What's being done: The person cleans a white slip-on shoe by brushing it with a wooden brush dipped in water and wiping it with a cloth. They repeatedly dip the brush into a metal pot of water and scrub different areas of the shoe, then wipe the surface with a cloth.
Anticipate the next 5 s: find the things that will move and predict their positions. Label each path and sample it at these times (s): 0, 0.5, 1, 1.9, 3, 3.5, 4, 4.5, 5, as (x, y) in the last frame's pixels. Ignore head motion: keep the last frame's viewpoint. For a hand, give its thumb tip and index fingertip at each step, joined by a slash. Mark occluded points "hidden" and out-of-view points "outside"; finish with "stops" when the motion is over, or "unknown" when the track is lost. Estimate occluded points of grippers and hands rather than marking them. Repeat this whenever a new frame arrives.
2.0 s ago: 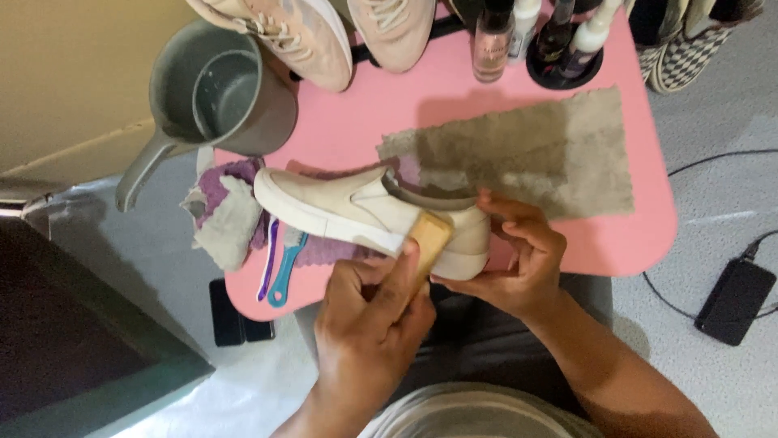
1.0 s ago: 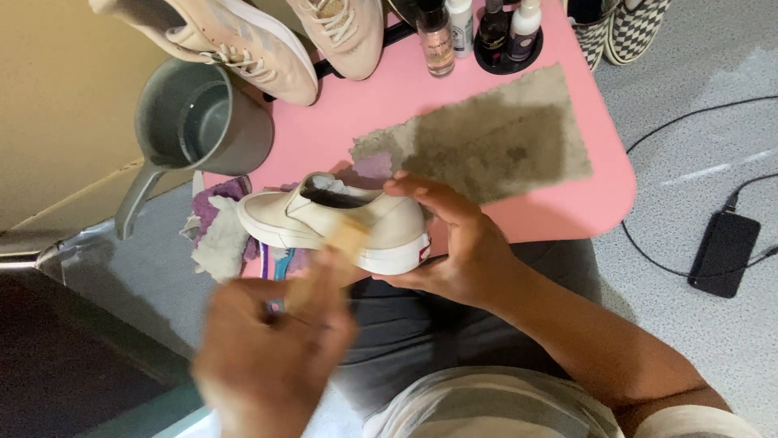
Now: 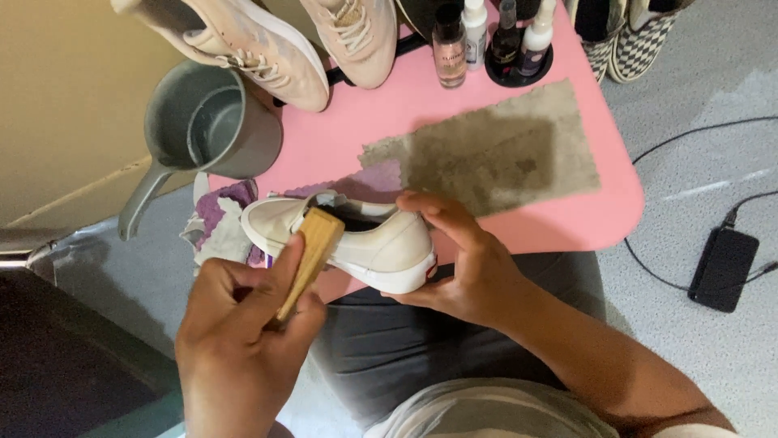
white slip-on shoe: (349, 241) (341, 237) (335, 238) (331, 233) (326, 238) (329, 234) (338, 231) (345, 230) (337, 225)
wooden brush: (309, 259) (395, 286) (368, 265) (348, 263) (371, 253) (363, 250) (331, 247) (318, 254) (370, 255)
left hand: (300, 292)/(294, 241) (394, 326)/(388, 284) (362, 304)/(354, 269) (340, 280)/(333, 314) (379, 253)/(337, 332) (350, 295)/(343, 251) (330, 274)/(319, 240) (322, 286)/(301, 244) (374, 291)/(356, 255)
right hand: (390, 290)/(406, 204) (395, 291)/(432, 207) (395, 292)/(442, 206) (388, 291)/(436, 199) (383, 294)/(435, 211) (390, 294)/(439, 204) (394, 291)/(451, 200) (402, 285)/(458, 198) (408, 283)/(462, 201)

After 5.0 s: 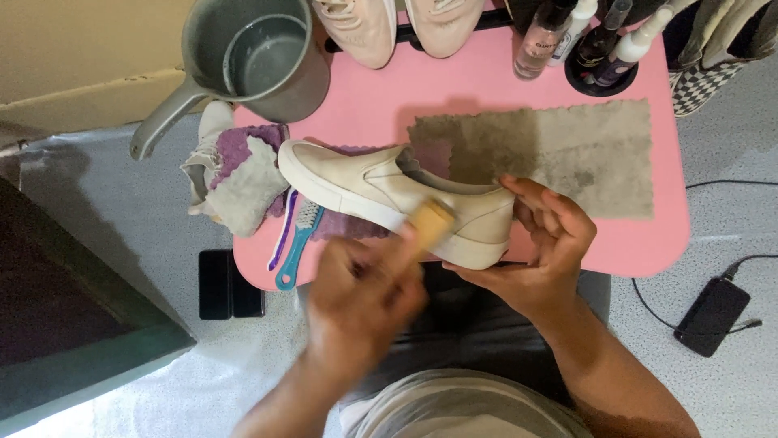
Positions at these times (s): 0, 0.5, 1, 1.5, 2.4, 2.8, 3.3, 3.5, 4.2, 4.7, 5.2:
white slip-on shoe: (391, 198) (397, 200) (393, 196) (402, 200) (408, 189) (406, 192) (415, 191) (415, 191) (427, 193) (448, 186) (456, 178)
wooden brush: (416, 237) (338, 199) (415, 229) (313, 203) (235, 33) (235, 38) (209, 71) (213, 78) (487, 235) (542, 243) (530, 192)
left hand: (409, 274)/(406, 234) (338, 224)/(322, 187) (410, 263)/(406, 229) (319, 227)/(297, 188) (239, 49)/(224, 19) (234, 51)/(221, 22) (209, 90)/(190, 48) (212, 100)/(192, 57) (457, 257)/(488, 210) (481, 272)/(567, 227) (495, 217)/(541, 166)
right hand: (449, 274)/(541, 202) (449, 274)/(539, 204) (449, 273)/(542, 209) (460, 266)/(542, 188) (472, 256)/(542, 174) (467, 255)/(544, 175) (471, 256)/(542, 176) (473, 260)/(523, 172) (469, 265)/(534, 179) (479, 253)/(567, 173) (469, 264)/(571, 161)

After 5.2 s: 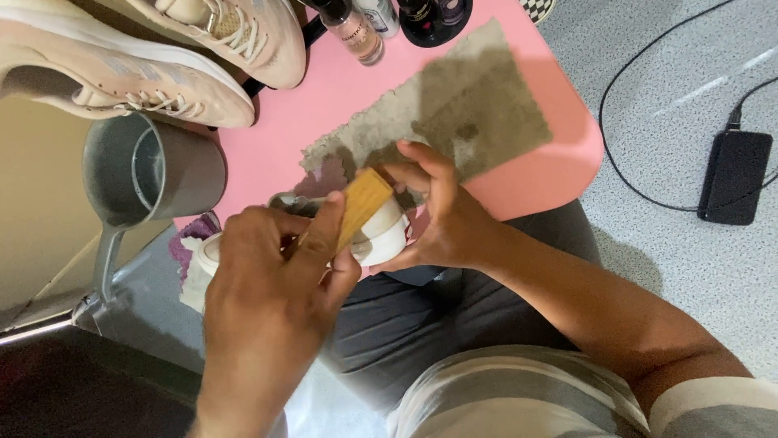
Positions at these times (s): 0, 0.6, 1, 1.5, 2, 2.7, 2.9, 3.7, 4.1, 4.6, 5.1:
white slip-on shoe: (310, 219) (307, 234) (307, 233) (294, 240) (312, 238) (294, 237) (288, 236) (293, 238) (293, 239) (281, 248) (289, 241)
wooden brush: (353, 213) (313, 255) (295, 252) (397, 255) (295, 253) (266, 268) (318, 274) (336, 265) (324, 260) (396, 246) (376, 262)
left hand: (341, 246)/(336, 192) (291, 287)/(290, 244) (283, 281)/(275, 239) (379, 288)/(373, 246) (307, 273)/(267, 248) (280, 289)/(236, 273) (325, 293)/(279, 279) (347, 294)/(307, 271) (330, 282)/(288, 265) (402, 293)/(383, 244) (375, 298)/(344, 269)
right hand: (378, 279)/(403, 150) (380, 279)/(401, 154) (381, 279)/(401, 153) (381, 264)/(400, 157) (378, 275)/(400, 157) (377, 273)/(398, 157) (376, 275)/(395, 155) (378, 277)/(399, 161) (375, 278)/(399, 160) (379, 264)/(402, 164) (384, 279)/(406, 161)

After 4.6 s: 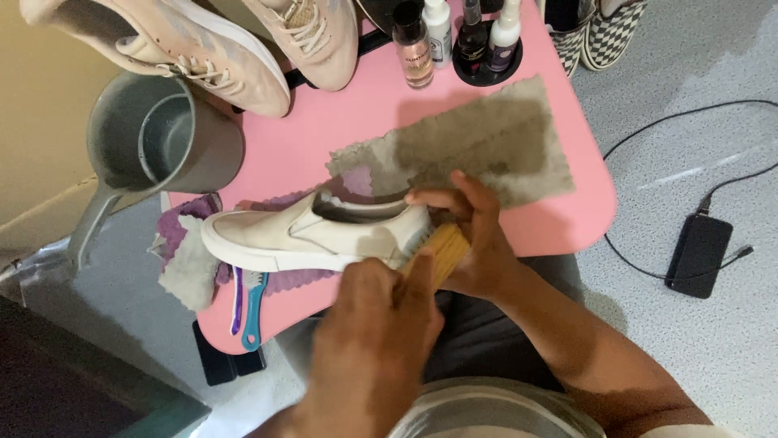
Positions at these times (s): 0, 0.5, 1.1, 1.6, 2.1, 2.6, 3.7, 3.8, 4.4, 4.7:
white slip-on shoe: (316, 237) (322, 233) (325, 231) (325, 225) (381, 198) (389, 200) (397, 209) (416, 209) (384, 202) (405, 213)
wooden brush: (434, 258) (402, 270) (299, 261) (342, 260) (290, 262) (302, 267) stops
grey and purple cloth: (188, 262) (188, 262) (188, 262) (188, 262) (188, 262) (189, 261) (328, 183) (363, 180) (306, 243) (354, 192)
left hand: (433, 304)/(430, 253) (393, 305)/(376, 271) (310, 282)/(261, 266) (329, 267)/(335, 296) (281, 284)/(273, 266) (228, 281)/(216, 272) (346, 211)/(343, 175) (385, 218)/(385, 183) (287, 250)/(307, 239) (376, 230)/(365, 181)
right hand: (406, 272)/(457, 181) (406, 289)/(461, 179) (399, 278)/(453, 172) (402, 274)/(453, 170) (440, 254)/(505, 162) (454, 262)/(515, 167) (435, 268)/(510, 162) (432, 265)/(513, 163) (440, 270)/(515, 171) (443, 270)/(513, 180)

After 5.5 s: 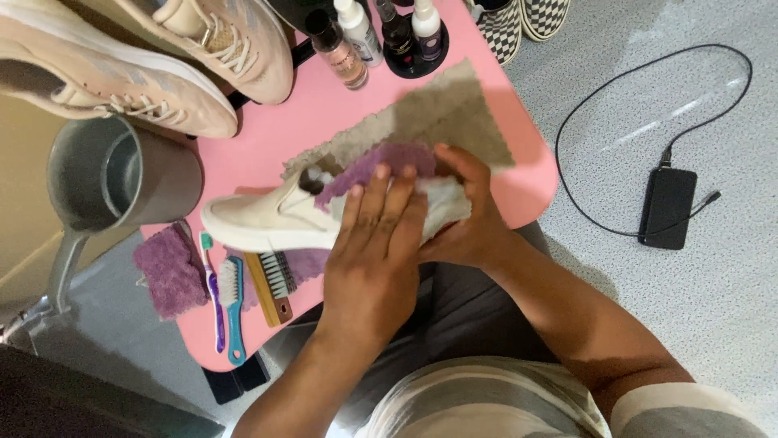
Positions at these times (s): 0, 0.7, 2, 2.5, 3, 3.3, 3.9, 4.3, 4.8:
white slip-on shoe: (310, 215) (322, 212) (318, 197) (317, 215) (321, 219) (311, 214) (316, 224) (317, 226) (324, 216)
grey and purple cloth: (395, 189) (247, 233) (352, 232) (238, 208) (268, 221) (427, 273) (223, 208) (246, 231) (296, 233)
left hand: (396, 236)/(422, 196) (243, 262)/(209, 227) (355, 272)/(352, 232) (240, 244)/(214, 200) (295, 253)/(271, 220) (416, 313)/(424, 268) (216, 239)/(196, 208) (262, 271)/(240, 234) (283, 271)/(268, 230)
right hand: (407, 265)/(450, 152) (386, 265)/(430, 152) (398, 247)/(433, 145) (393, 262)/(422, 155) (396, 266)/(433, 151) (415, 254)/(438, 150) (395, 265)/(422, 160) (392, 263)/(420, 163) (389, 259)/(422, 164)

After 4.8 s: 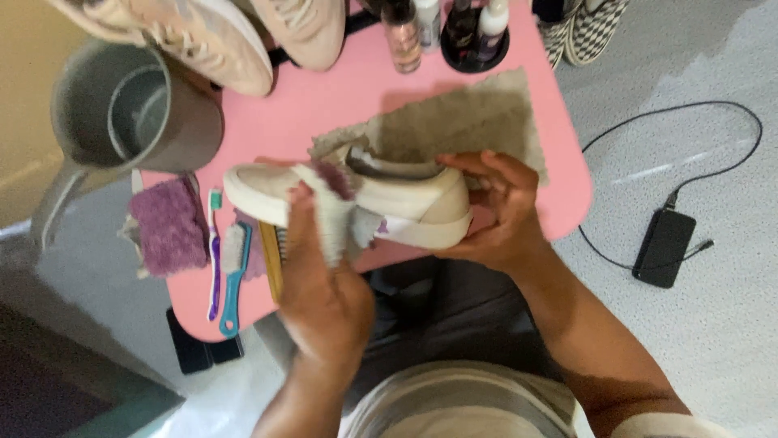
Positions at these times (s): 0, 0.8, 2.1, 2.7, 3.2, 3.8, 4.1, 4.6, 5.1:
white slip-on shoe: (365, 197) (331, 203) (404, 167) stops
grey and purple cloth: (333, 209) (436, 198) (190, 312) (306, 303) (362, 339) (387, 349) (383, 351) (391, 340) (398, 344)
purple and white toothbrush: (215, 254) (215, 254) (215, 254) (215, 254) (215, 254) (210, 256) (210, 248) (207, 263) (202, 238)
blue scrub brush: (233, 277) (233, 277) (233, 277) (233, 277) (233, 277) (223, 273) (224, 260) (219, 266) (216, 247)
left hand: (324, 246)/(312, 201) (454, 245)/(468, 200) (151, 319)/(173, 315) (281, 303)/(292, 275) (277, 337)/(258, 309) (230, 294)/(199, 279) (227, 279)/(209, 272) (229, 307)/(202, 293) (227, 275)/(202, 264)
right hand: (423, 252)/(487, 161) (435, 243)/(494, 161) (500, 204)/(507, 191) (365, 335)/(360, 301) (379, 303)/(352, 286) (382, 336)/(365, 328) (375, 340)/(360, 336) (382, 331)/(367, 326) (382, 335)/(369, 330)

